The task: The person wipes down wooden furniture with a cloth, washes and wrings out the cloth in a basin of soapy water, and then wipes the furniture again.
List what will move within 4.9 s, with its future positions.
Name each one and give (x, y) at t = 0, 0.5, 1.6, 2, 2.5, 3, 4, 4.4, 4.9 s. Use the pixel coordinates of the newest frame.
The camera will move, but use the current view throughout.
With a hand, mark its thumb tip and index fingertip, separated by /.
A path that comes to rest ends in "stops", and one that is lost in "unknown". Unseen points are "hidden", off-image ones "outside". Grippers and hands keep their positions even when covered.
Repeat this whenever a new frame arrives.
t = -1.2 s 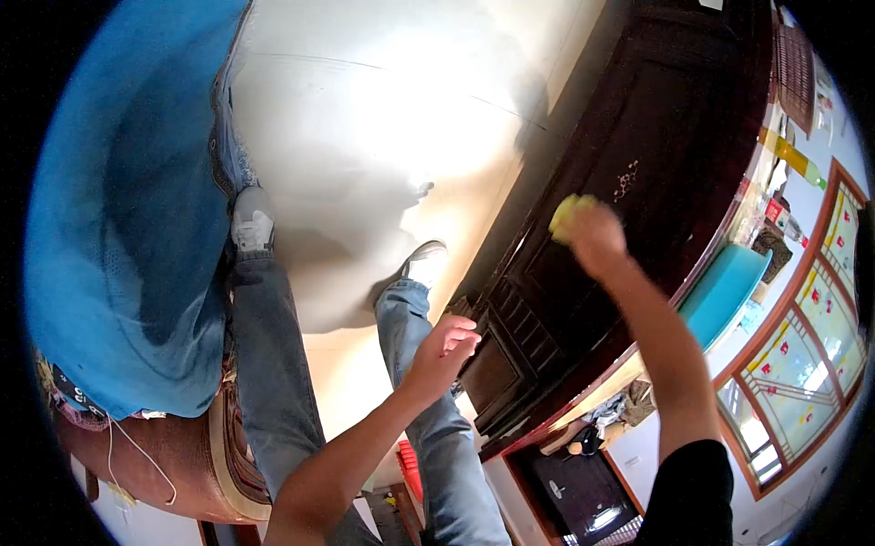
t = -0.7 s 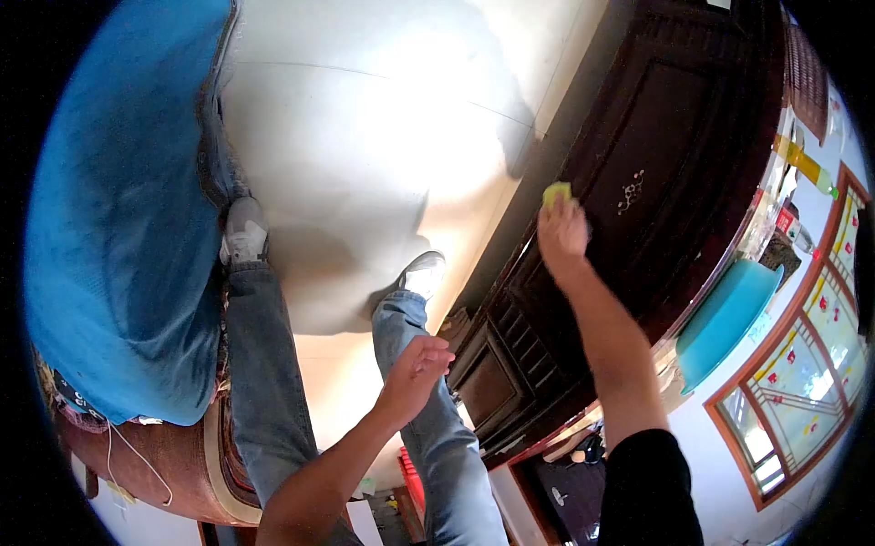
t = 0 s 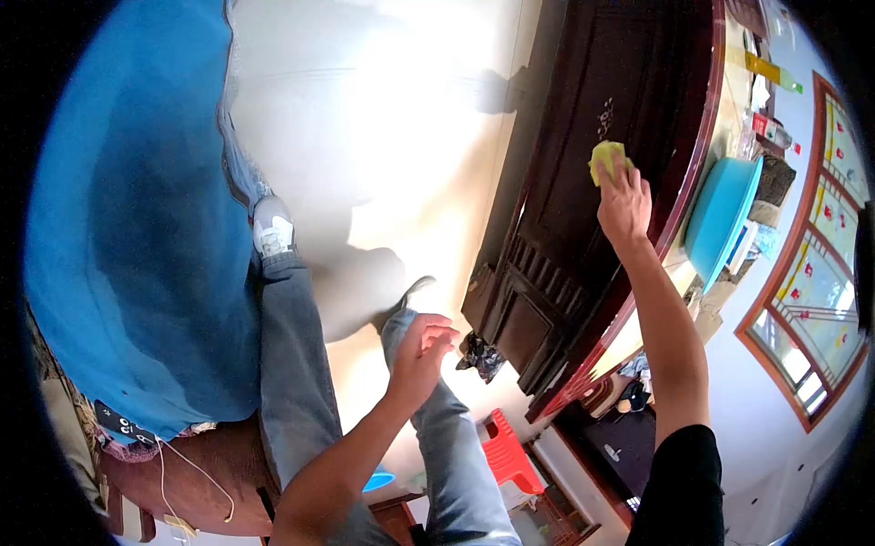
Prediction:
yellow and gray cleaning cloth: (607, 161) (542, 335) (580, 315) (581, 310) (578, 287) (517, 244) (577, 282) (572, 284) (560, 273)
left hand: (449, 334)/(449, 320) (491, 371)/(490, 361) (563, 330)/(579, 314) (577, 318)/(595, 300) (565, 303)/(575, 281) (520, 250)/(513, 238) (578, 287)/(577, 275) (568, 293)/(570, 282) (559, 281)/(558, 271)
right hand: (614, 191)/(603, 160) (541, 358)/(541, 338) (490, 358)/(474, 346) (496, 357)/(480, 346) (489, 354)/(476, 345) (504, 346)/(498, 338) (495, 351)/(482, 342) (491, 349)/(478, 341) (491, 344)/(483, 336)

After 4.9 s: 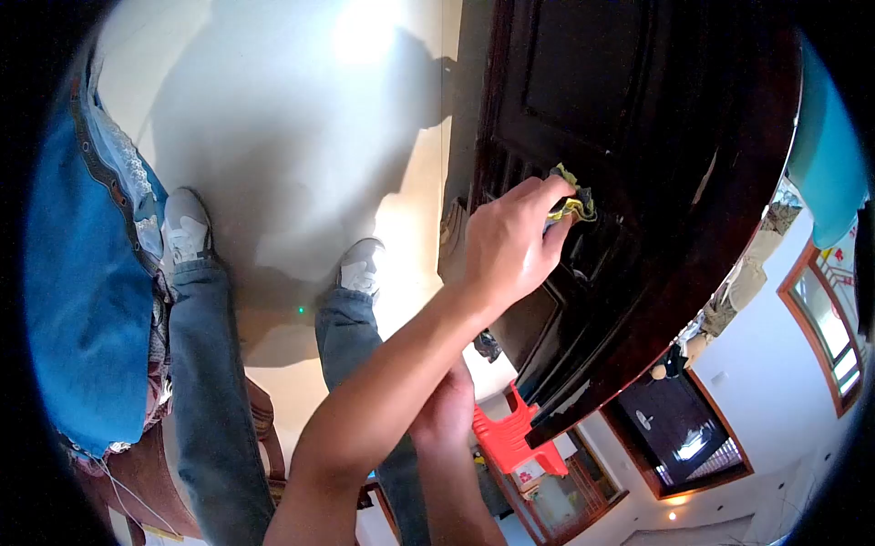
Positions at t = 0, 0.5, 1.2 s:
yellow and gray cleaning cloth: (570, 198) (563, 243) (547, 189)
left hand: (569, 215)/(565, 194) (554, 260)/(557, 242) (543, 211)/(541, 192)
right hand: (441, 346)/(426, 330) (437, 345)/(411, 331) (434, 335)/(407, 320)

